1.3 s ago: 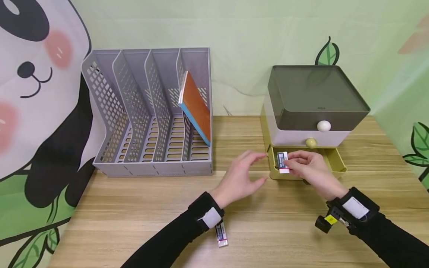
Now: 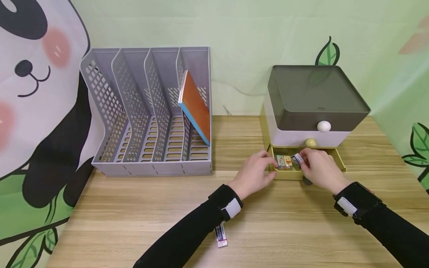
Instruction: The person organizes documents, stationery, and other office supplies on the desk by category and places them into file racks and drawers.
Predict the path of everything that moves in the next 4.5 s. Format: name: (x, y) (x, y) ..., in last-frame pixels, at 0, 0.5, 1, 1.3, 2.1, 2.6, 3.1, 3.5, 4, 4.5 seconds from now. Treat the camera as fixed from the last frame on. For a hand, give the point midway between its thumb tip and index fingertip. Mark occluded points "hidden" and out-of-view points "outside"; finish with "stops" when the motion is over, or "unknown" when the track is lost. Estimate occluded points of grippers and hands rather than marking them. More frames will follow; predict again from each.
left hand: (269, 167) (269, 168) (269, 168) (269, 168) (267, 168) (262, 169) (244, 176) (232, 192) (227, 212) (227, 223)
right hand: (292, 158) (294, 159) (294, 159) (293, 159) (289, 155) (283, 159) (265, 166) (253, 174) (245, 181) (243, 183)

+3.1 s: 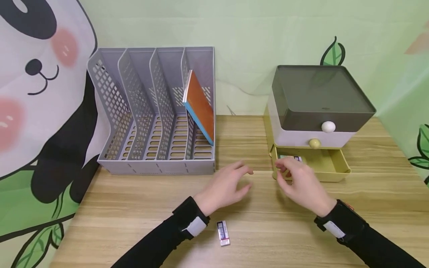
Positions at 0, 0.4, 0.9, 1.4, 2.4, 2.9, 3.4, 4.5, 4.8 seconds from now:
white eraser with dark label: (223, 233) (223, 233) (223, 233) (224, 232) (224, 216) (232, 181) (246, 171) (276, 160) (292, 159)
left hand: (247, 176) (235, 191) (229, 211) (229, 223) (227, 206) (232, 175) (245, 166) (260, 161) (266, 162)
right hand: (269, 166) (256, 174) (249, 180) (247, 182) (248, 182) (244, 177) (243, 169) (270, 158) (284, 157)

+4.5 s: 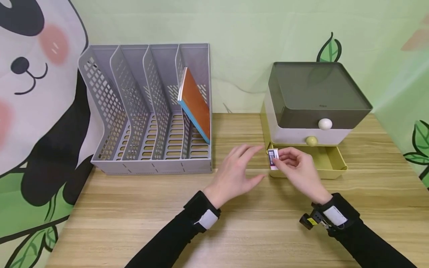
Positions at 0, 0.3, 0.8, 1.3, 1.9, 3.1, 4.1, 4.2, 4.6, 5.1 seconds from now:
white eraser with dark label: (273, 159) (289, 157) (305, 160) (310, 159) (305, 160) stops
left hand: (257, 159) (263, 160) (270, 164) (270, 167) (270, 167) (265, 167) (264, 175) stops
right hand: (267, 156) (281, 155) (297, 157) (301, 157) (299, 158) (300, 160) (299, 177) (298, 177) (299, 174) (299, 166)

